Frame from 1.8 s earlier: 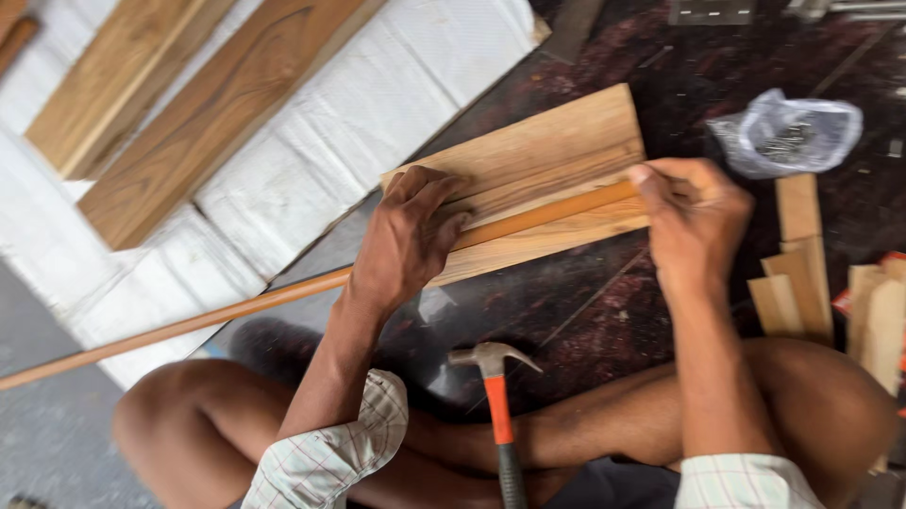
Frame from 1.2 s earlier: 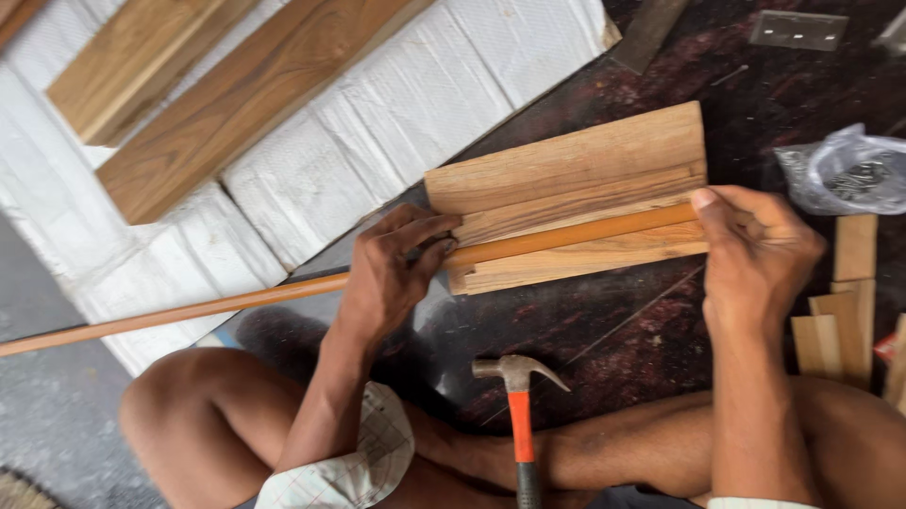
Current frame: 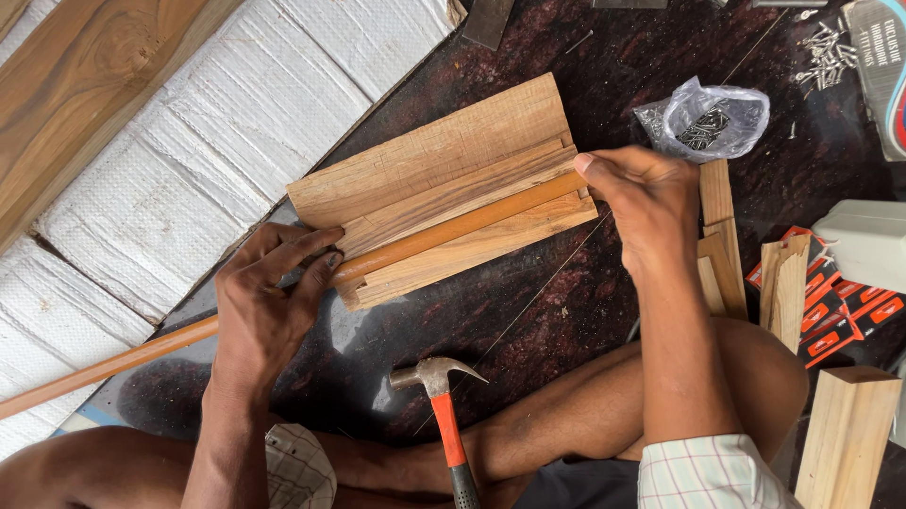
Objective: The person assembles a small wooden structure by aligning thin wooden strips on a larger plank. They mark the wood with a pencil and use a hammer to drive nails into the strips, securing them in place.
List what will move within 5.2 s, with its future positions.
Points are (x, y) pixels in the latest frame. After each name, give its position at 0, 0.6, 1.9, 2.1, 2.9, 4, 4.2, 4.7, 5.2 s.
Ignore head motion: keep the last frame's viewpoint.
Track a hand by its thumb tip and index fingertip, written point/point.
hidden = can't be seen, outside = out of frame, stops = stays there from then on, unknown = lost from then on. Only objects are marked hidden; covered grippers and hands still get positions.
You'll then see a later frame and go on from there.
long orange wooden molding strip: (205, 328) (217, 320) (206, 323) (210, 321) (233, 312) (226, 313) (230, 313) (285, 295) (267, 316)
thin dark-grained wooden strip: (453, 198) (461, 189) (471, 188) (476, 183) (493, 171) (491, 170) (491, 172) (488, 164) (478, 179)
left hand: (331, 261)/(334, 233) (343, 250)/(343, 222) (346, 247)/(340, 210) (393, 218)/(382, 182) (486, 197)/(484, 158) (509, 270)/(477, 155) (514, 268)/(469, 157) (509, 241)/(464, 152) (489, 202)/(467, 160)
right hand: (579, 169)/(582, 161) (585, 157)/(586, 149) (590, 155)/(595, 145) (590, 152)/(593, 141) (585, 153)/(586, 147) (579, 152)/(579, 150) (572, 151)/(575, 149) (606, 153)/(614, 139) outside

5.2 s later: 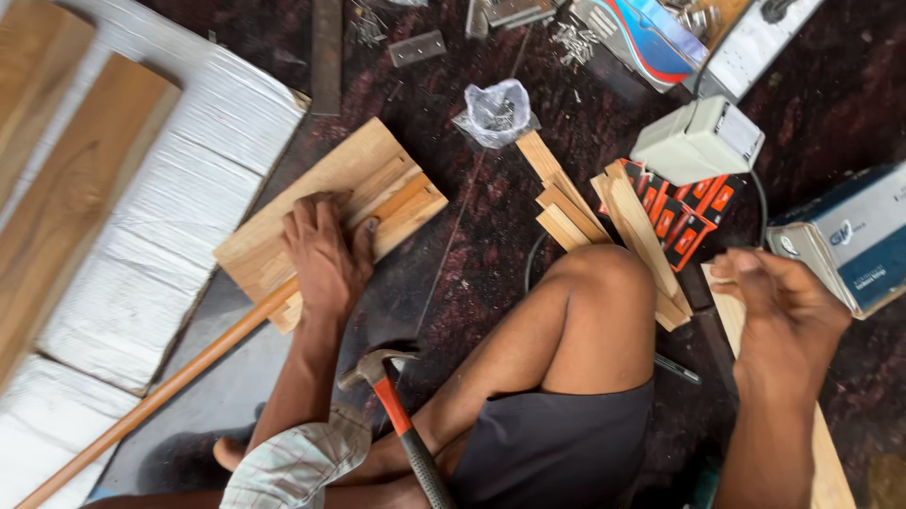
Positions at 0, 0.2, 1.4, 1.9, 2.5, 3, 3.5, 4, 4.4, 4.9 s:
long orange wooden molding strip: (212, 352) (209, 359) hidden (168, 394) (175, 385) (180, 379) (178, 383) stops
thin dark-grained wooden strip: (357, 206) (356, 199) hidden (369, 193) (374, 194) (349, 198) (357, 203) (358, 206) (370, 200) (328, 218)
pink patterned pen: hidden hidden outside (809, 469) (770, 387) (367, 165) (400, 169) (446, 179) (497, 186) (431, 131)
pink and white pen cap: hidden hidden outside hidden hidden (453, 150) (477, 126) (492, 155) (479, 173) (479, 173)
right hand: (739, 251)/(734, 252) (696, 259)/(691, 255) (525, 271)/(528, 262) unknown

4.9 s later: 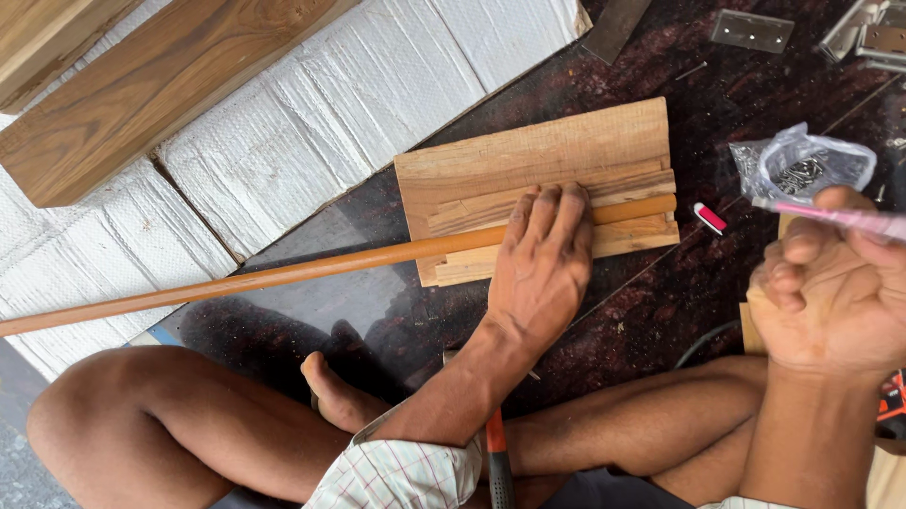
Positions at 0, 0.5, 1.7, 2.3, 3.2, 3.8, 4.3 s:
long orange wooden molding strip: (283, 276) (298, 276) (296, 287) (294, 286) (287, 281) (273, 280) (265, 284)
thin dark-grained wooden strip: (538, 188) (536, 191) (525, 200) (525, 200) (521, 205) (546, 201) (549, 198)
pink patterned pen: (856, 221) (737, 144) (450, 158) (446, 165) (708, 203) (711, 205) (701, 202)
left hand: (577, 239)/(576, 197) (581, 264)/(582, 203) (592, 288)/(602, 260) (593, 281)/(603, 253) (612, 262)/(583, 198) (445, 231)/(431, 202) (440, 239)/(435, 219)
right hand: (849, 225)/(821, 208) (693, 166)/(695, 154) (477, 203)/(476, 195) (475, 202)/(476, 193) (684, 190)/(691, 178) (683, 191)/(689, 188) (687, 197)/(695, 190)

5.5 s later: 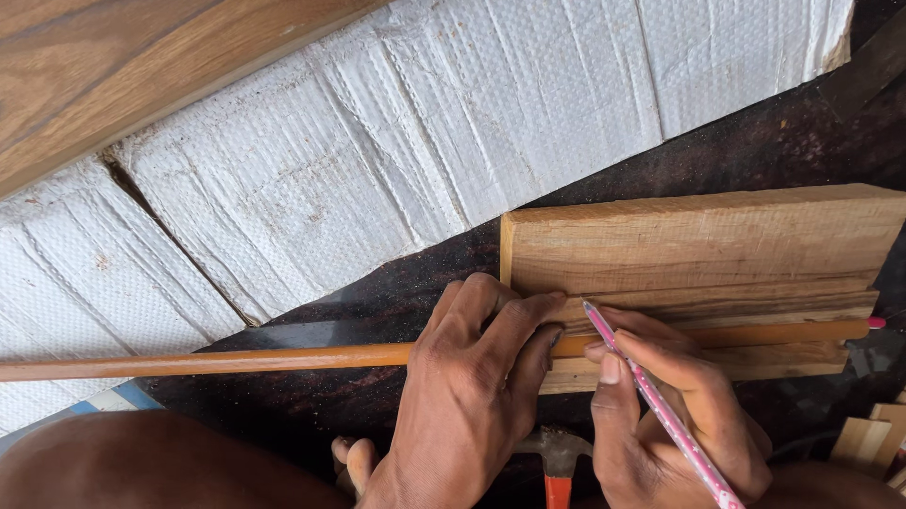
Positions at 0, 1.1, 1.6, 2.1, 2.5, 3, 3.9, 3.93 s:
long orange wooden molding strip: (311, 358) (317, 360) (317, 360) (361, 367) (380, 368) (383, 366) stops
thin dark-grained wooden strip: (708, 308) (707, 310) (708, 312) (726, 317) (710, 323) (696, 313) stops
pink patterned pen: (665, 413) (656, 420) (663, 420) outside outside outside outside outside
left hand: (550, 343)/(557, 298) (552, 343)/(561, 304) (550, 347)/(565, 306) (551, 349)/(559, 316) (549, 347)/(556, 305) (682, 374)/(725, 312) stops
right hand: (609, 352)/(628, 332) (595, 350)/(617, 331) (603, 336)/(621, 319) (820, 364)/(831, 355) (886, 344)/(895, 341) (878, 338)/(884, 339) (873, 326)/(889, 322) (872, 327)/(888, 325)

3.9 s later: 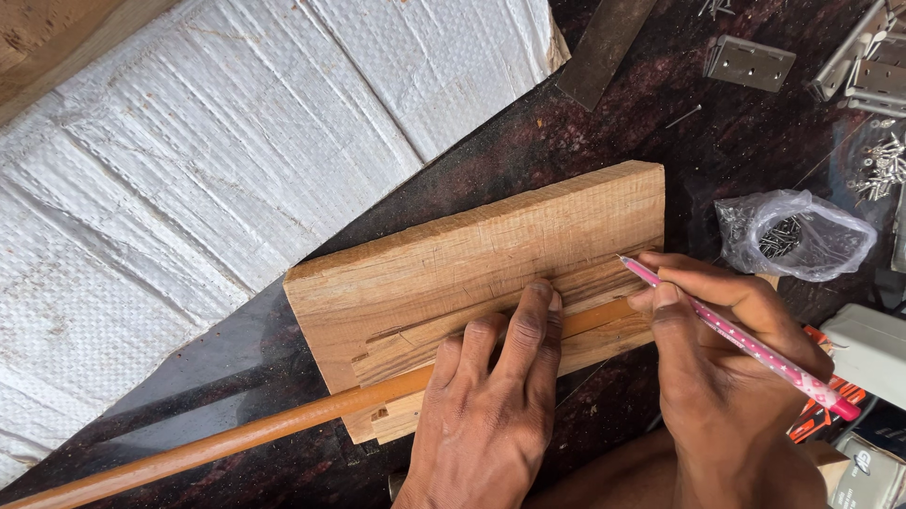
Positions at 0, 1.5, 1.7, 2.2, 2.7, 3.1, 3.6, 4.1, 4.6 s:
long orange wooden molding strip: (191, 454) (112, 473) (111, 478) (146, 474) (150, 475) (149, 476) (99, 477) (107, 456) (120, 436)
thin dark-grained wooden strip: (503, 310) (547, 290) (528, 303) (523, 311) (524, 313) (526, 311) (526, 297) (525, 275) (525, 275)
claw hammer with orange and black handle: (398, 486) (398, 486) (398, 486) (398, 486) (398, 486) (398, 486) (398, 486) (398, 486) outside
pink patterned pen: (738, 336) hidden hidden hidden hidden hidden hidden (693, 378) (648, 382)
left hand: (530, 369)/(546, 304) (538, 403)/(510, 324) (380, 393)/(348, 360) (363, 385)/(346, 371) (364, 390)/(347, 372) (363, 388)/(345, 373) (365, 367)/(343, 350) (346, 393)/(316, 366) outside/(442, 496)
right hand: (659, 284)/(672, 279) (669, 273)/(679, 262) (664, 279)/(675, 271) (667, 313)/(671, 270) (690, 341)/(686, 286) (691, 332)/(690, 285) (664, 263)/(671, 259) (658, 371)/(704, 334) (579, 477)/(613, 435)

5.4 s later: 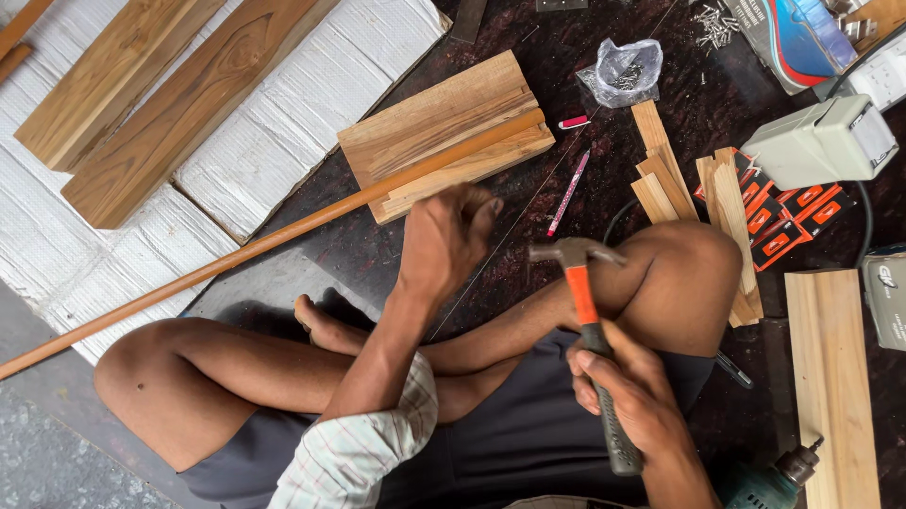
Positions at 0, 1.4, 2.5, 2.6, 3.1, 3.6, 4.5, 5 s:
claw hammer with orange and black handle: (590, 328) (615, 305) (491, 333) (494, 331) (527, 321) (615, 262) (584, 181) (576, 184)
small metal nail: hidden hidden (532, 63) (480, 97) (466, 132) (502, 103) (519, 113) (523, 112)
left hand: (496, 204)/(492, 205) (618, 84)/(623, 77) (521, 73)/(524, 68) (472, 111)/(482, 101) (467, 139)/(470, 131) (494, 103)/(501, 92) (507, 118)/(513, 108) (508, 119)/(496, 86)
right hand: (580, 350)/(566, 327) (610, 318)/(598, 294) (499, 349)/(495, 346) (498, 346)/(496, 346) (533, 372)/(518, 354) (589, 311)/(580, 283) (574, 220)/(587, 194) (567, 222)/(579, 196)

